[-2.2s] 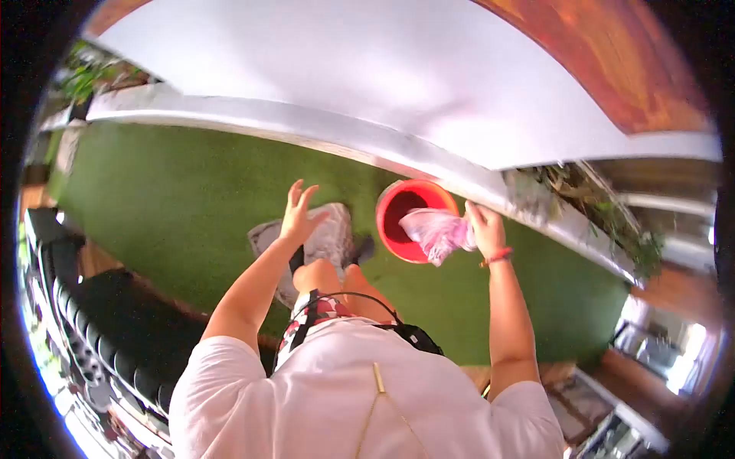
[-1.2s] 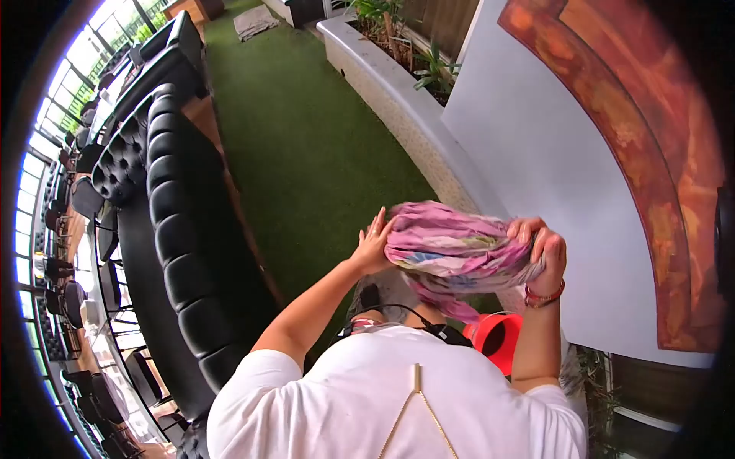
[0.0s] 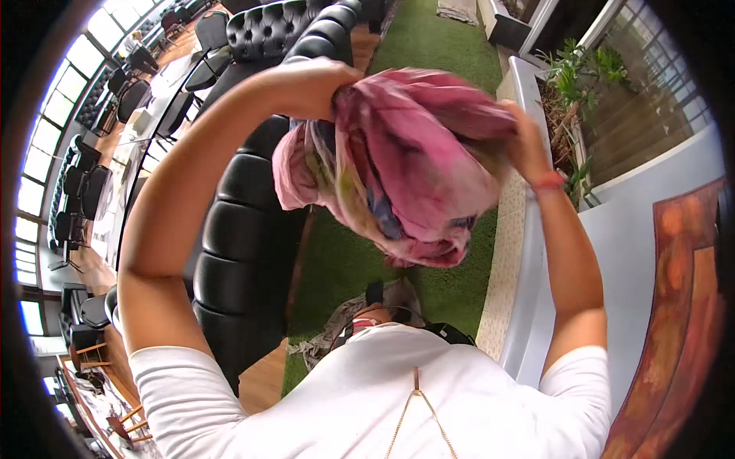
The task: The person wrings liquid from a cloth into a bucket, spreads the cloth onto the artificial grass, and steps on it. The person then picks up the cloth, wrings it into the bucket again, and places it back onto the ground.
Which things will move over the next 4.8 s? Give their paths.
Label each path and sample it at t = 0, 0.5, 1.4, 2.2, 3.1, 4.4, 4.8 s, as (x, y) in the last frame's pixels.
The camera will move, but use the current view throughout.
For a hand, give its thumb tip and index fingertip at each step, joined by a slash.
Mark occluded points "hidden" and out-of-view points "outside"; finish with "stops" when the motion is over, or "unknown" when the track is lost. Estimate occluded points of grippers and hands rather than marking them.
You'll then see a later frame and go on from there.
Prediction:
pink floral cloth: (396, 161) (354, 63) (338, 254) stops
left hand: (331, 105)/(362, 85) outside (342, 316)/(333, 301) (323, 177)/(324, 179) (331, 121)/(332, 124) (376, 185)/(374, 190) (370, 271)/(373, 274)
right hand: (507, 129)/(495, 110) (432, 9)/outside (462, 260)/(457, 256) (442, 228)/(442, 232) (428, 89)/(428, 93) (343, 101)/(344, 103) (330, 152)/(329, 154)

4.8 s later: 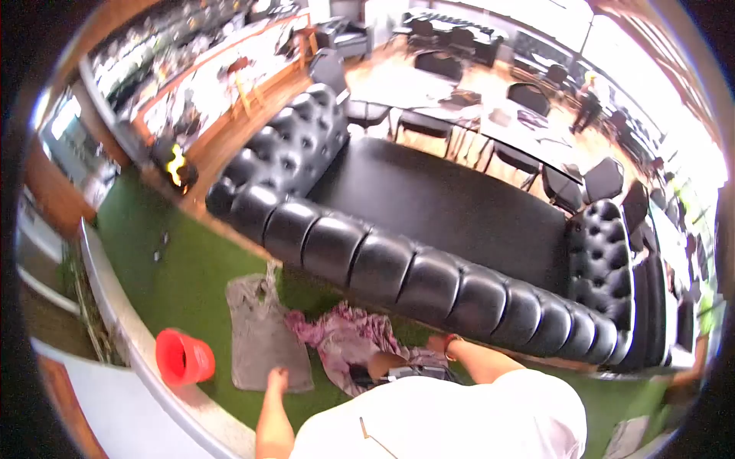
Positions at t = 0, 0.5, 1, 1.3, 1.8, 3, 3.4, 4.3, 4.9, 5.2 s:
left hand: (287, 372)/(286, 372) (323, 453)/outside (227, 332)/(228, 330) (256, 359)/(258, 361) (230, 278)/(233, 277) (273, 371)/(273, 370) (240, 395)/(242, 396) (191, 349)/(193, 351) (164, 319)/(166, 319) (165, 318)/(169, 320)
right hand: (434, 348)/(433, 347) (382, 324)/(384, 327) (255, 265)/(258, 268) (257, 251)/(258, 253) (257, 252)/(258, 254) (269, 235)/(266, 234) (211, 227)/(209, 224) (184, 202)/(185, 196) stops

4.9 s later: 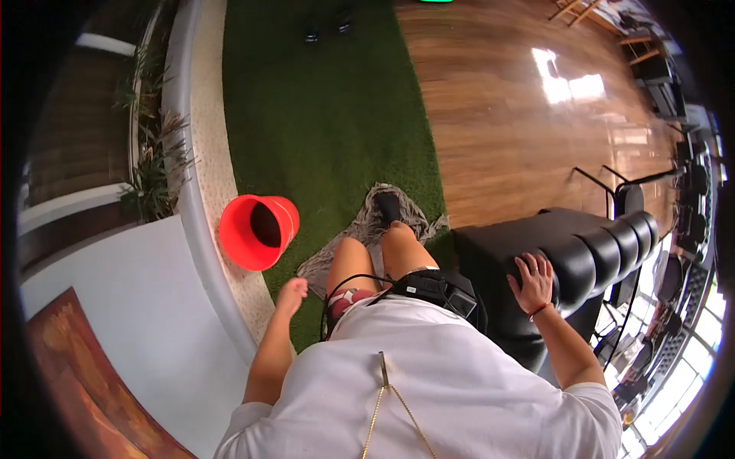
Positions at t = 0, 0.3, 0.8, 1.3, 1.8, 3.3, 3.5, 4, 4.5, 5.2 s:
left hand: (304, 286)/(307, 284) (308, 288)/(310, 287) (303, 355)/(305, 354) (282, 345)/(283, 342) (269, 346)/(270, 342) (270, 373)/(272, 372) (251, 361)/(252, 358) (253, 341)/(255, 339) (233, 292)/(236, 291) (312, 229)/(315, 225)
right hand: (515, 277)/(521, 260) (518, 281)/(522, 270) (517, 284)/(520, 276) (415, 387)/(416, 384) (393, 392)/(390, 392) (381, 351)/(384, 352) (361, 338)/(364, 341) (348, 316)/(352, 322) (373, 333)/(371, 339) (416, 361)/(406, 363)

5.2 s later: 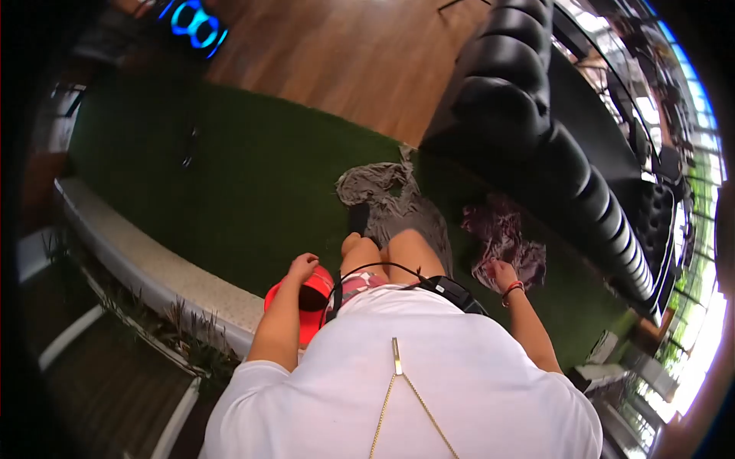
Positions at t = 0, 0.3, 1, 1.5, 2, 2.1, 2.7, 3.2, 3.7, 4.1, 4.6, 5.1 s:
left hand: (316, 261)/(315, 256) (322, 217)/(322, 213) (315, 190)/(316, 188) (348, 241)/(348, 240) (350, 286)/(349, 283) (361, 310)/(360, 307) (392, 338)/(391, 335) (418, 379)/(416, 376) (391, 381)/(389, 378) (340, 382)/(340, 380) (356, 354)/(356, 352) (320, 312)/(321, 310)
right hand: (492, 259)/(487, 269) (498, 271)/(494, 278) (489, 195)/(485, 188) (490, 196)/(486, 190) (517, 272)/(518, 274) (515, 273)/(516, 273) (521, 328)/(520, 329) (528, 316)/(527, 318) (504, 319)/(505, 319) (470, 328)/(474, 328) (450, 281)/(452, 285) (464, 228)/(465, 232)

